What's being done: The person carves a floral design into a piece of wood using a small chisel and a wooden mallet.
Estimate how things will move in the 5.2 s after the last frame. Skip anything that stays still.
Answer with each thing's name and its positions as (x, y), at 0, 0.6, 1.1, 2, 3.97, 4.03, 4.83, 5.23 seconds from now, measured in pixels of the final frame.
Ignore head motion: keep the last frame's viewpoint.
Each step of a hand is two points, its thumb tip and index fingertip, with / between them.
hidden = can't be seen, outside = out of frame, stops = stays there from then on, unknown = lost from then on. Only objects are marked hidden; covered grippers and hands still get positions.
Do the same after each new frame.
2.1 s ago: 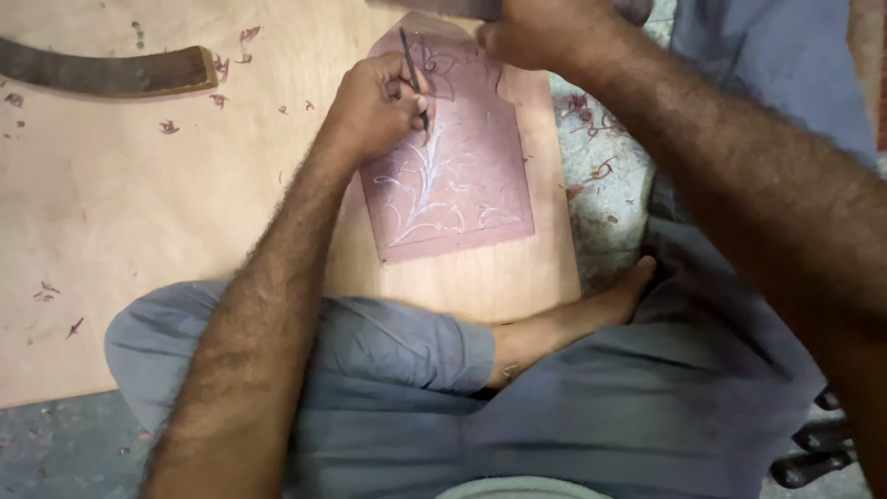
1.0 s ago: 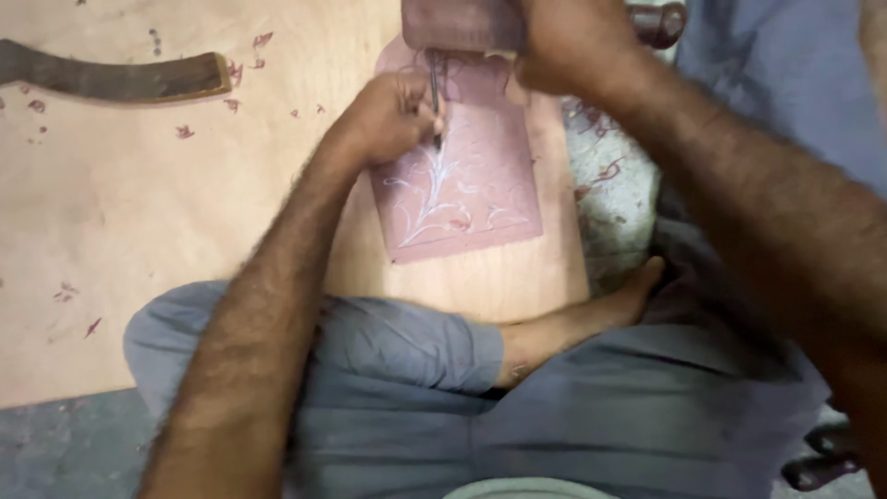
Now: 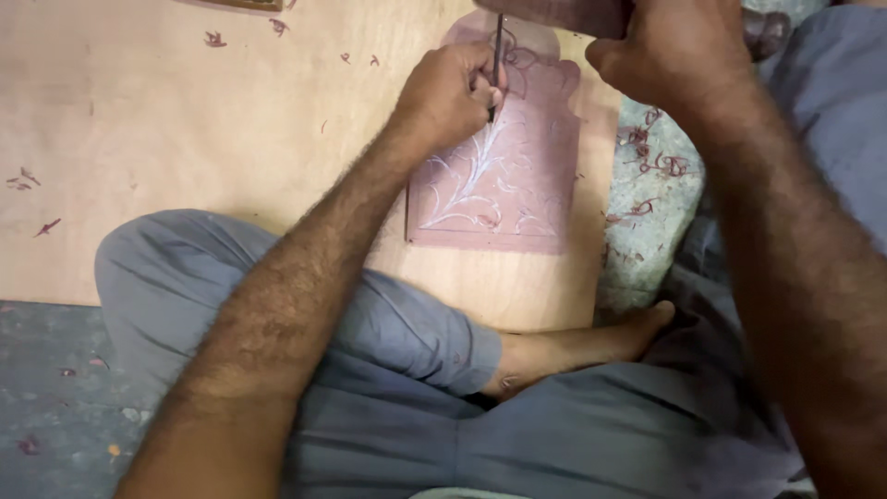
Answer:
thin metal chisel: (496, 68) (501, 72) (449, 101) (383, 223) hidden (437, 43) (566, 69) (522, 62)
dark wooden mallet: (636, 25) (623, 9) (657, 139) (687, 184) (697, 168) (699, 165) (672, 168) (671, 171)
left hand: (490, 85)/(498, 87) (491, 96)/(496, 96) (438, 132)/(458, 123) (392, 252)/(380, 244) unknown

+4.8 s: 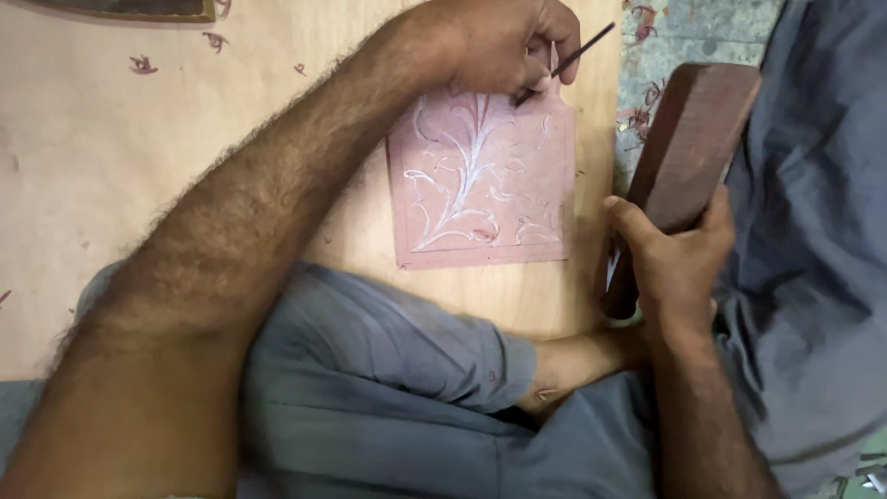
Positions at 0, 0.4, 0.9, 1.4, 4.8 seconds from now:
thin metal chisel: (564, 65) (517, 59) (504, 51) (466, 92) (505, 92)
dark wooden mallet: (682, 180) (679, 182) (656, 194) (642, 194) hidden
left hand: (539, 70)/(560, 74) (501, 66)/(524, 57) (504, 71)/(513, 53) (482, 92)/(470, 82) (515, 108)/(516, 100)
right hand: (618, 198)/(668, 174) (617, 198)/(659, 174) (604, 212)/(643, 186) (591, 213)/(626, 184) unknown

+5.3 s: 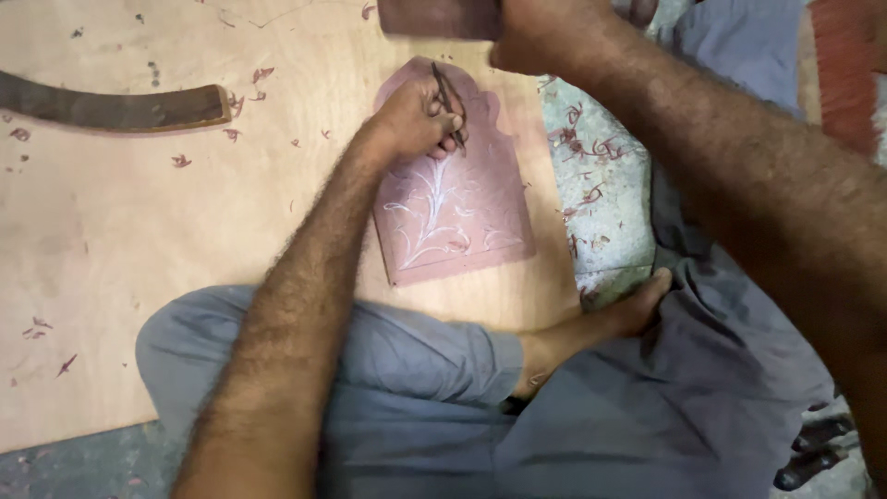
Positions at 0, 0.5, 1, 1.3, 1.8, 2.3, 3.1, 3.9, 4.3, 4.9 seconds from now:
thin metal chisel: (448, 108) (455, 111) (458, 111) (455, 96) (397, 139) (513, 269) (519, 265) (499, 248) (274, 157) (279, 161)
dark wooden mallet: (485, 14) (510, 19) (537, 65) (611, 150) (619, 132) (621, 126) (623, 123) (621, 132) (617, 125) (616, 124)
left hand: (460, 116)/(457, 118) (462, 124)/(462, 124) (462, 130)/(461, 127) (465, 121)/(463, 116) (415, 153)/(418, 147) (486, 285)/(494, 273) (492, 272)/(499, 271) (481, 276)/(476, 263) (276, 188)/(275, 189) (311, 173)/(292, 192)
right hand: (504, 55)/(512, 19) (525, 69)/(521, 2) (542, 110)/(541, 32) (583, 174)/(618, 114) (592, 146)/(639, 134) (590, 138)/(643, 134) (592, 133)/(641, 128) (589, 147)/(641, 134) (588, 146)/(638, 134) (588, 139)/(637, 130)

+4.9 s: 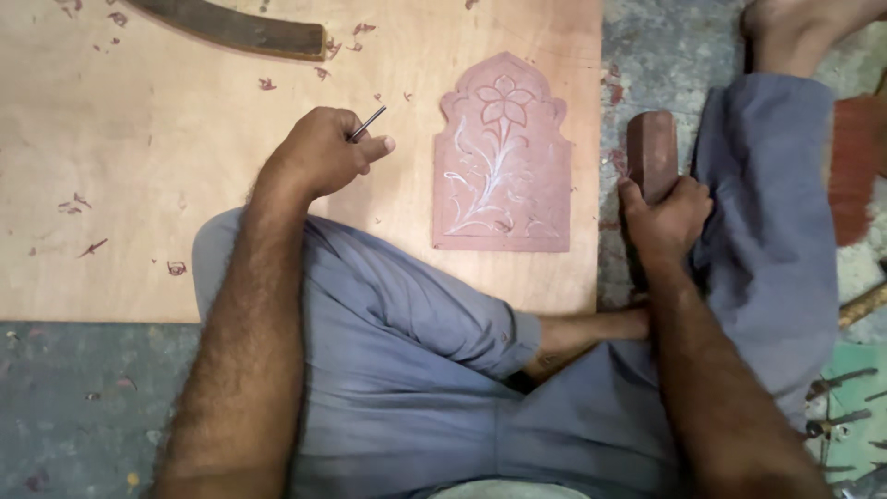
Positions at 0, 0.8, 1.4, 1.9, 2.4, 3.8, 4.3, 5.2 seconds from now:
thin metal chisel: (360, 129) (393, 161) (526, 303) (534, 320) (541, 315) (549, 326) (548, 319) (554, 306)
left hand: (386, 148)/(361, 160) (415, 183)/(387, 182) (521, 321)/(506, 306) (533, 341)/(517, 321) (549, 343)/(525, 320) (551, 341)/(534, 326) (554, 331)/(534, 322) (560, 322)/(537, 312)
right hand: (625, 187)/(669, 190) (622, 193)/(673, 192) (620, 185)/(668, 192) (619, 175)/(667, 183) (625, 183)/(677, 186) (583, 308)/(607, 310) (574, 292)/(595, 297) (574, 276)/(586, 284)

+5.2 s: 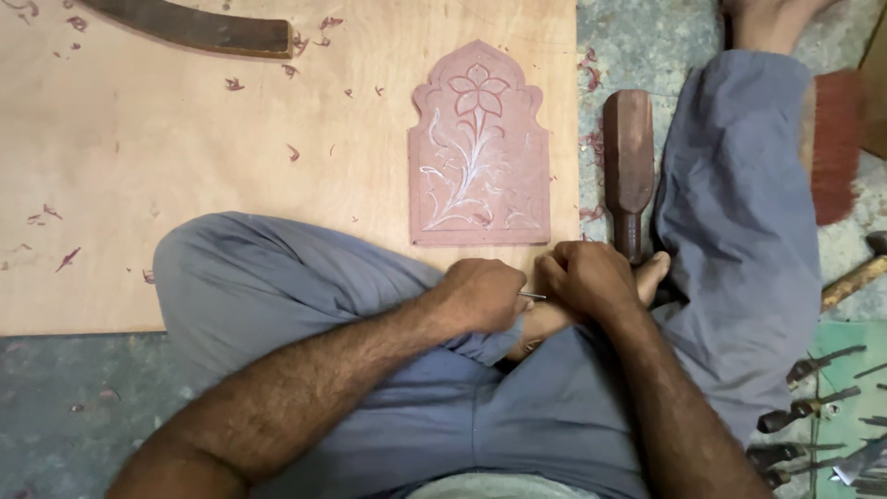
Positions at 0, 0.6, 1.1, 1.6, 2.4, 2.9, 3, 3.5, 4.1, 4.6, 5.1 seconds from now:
thin metal chisel: (524, 294) (533, 305) (530, 294) (527, 284) (530, 288) (515, 253) (493, 188) outside (408, 72) (408, 85) (444, 131)
dark wooden mallet: (628, 172) (628, 172) (628, 172) (628, 172) (628, 172) (628, 172) (628, 172) (617, 169) (620, 165) (616, 165) (611, 163)
left hand: (530, 309)/(507, 300) (533, 319)/(516, 307) (530, 304)/(517, 291) (532, 294)/(516, 285) (525, 300)/(510, 292) (519, 265)/(517, 255) (491, 210)/(503, 201) (352, 10)/(368, 24) (407, 77)/(423, 81) (407, 92)/(419, 95) (445, 136)/(452, 136)
right hand: (543, 262)/(556, 270) (546, 287)/(566, 293) (539, 264)/(553, 267) (529, 255)/(547, 262) (553, 280)/(566, 290) (548, 301)/(565, 304) (547, 299)/(561, 301) (598, 188)/(638, 176) (595, 177)/(634, 173) (594, 181)/(634, 176) (593, 185)/(629, 176)

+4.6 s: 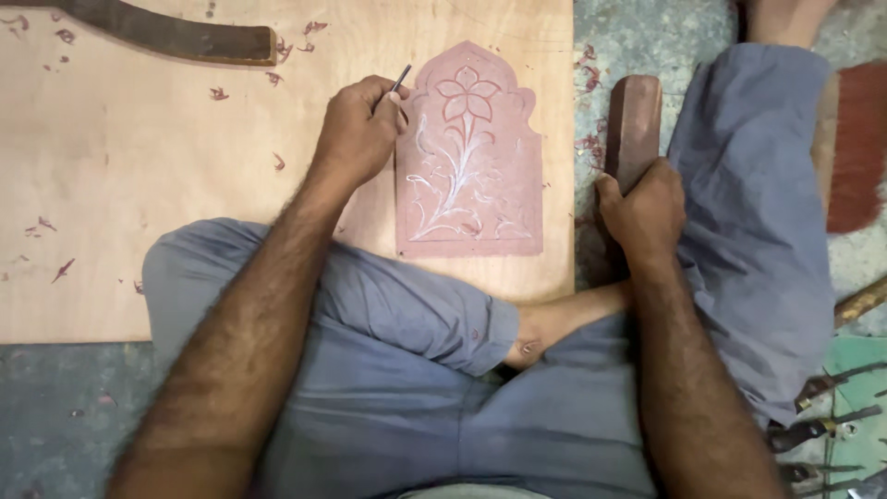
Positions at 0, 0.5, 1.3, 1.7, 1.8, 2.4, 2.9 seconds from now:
thin metal chisel: (394, 89) (433, 136) (477, 181) (542, 235) (553, 245) (319, 72) (370, 78)
left hand: (392, 96)/(407, 98) (433, 141)/(442, 140) (473, 198)/(473, 198) (562, 272)/(558, 264) (548, 255)/(546, 249) (324, 59)/(343, 58) (368, 81)/(370, 64)
right hand: (602, 180)/(647, 173) (600, 184)/(642, 173) (593, 185)/(646, 169) (588, 187)/(641, 173) (588, 188)/(641, 173) (590, 183)/(642, 177) (611, 166)/(627, 174)

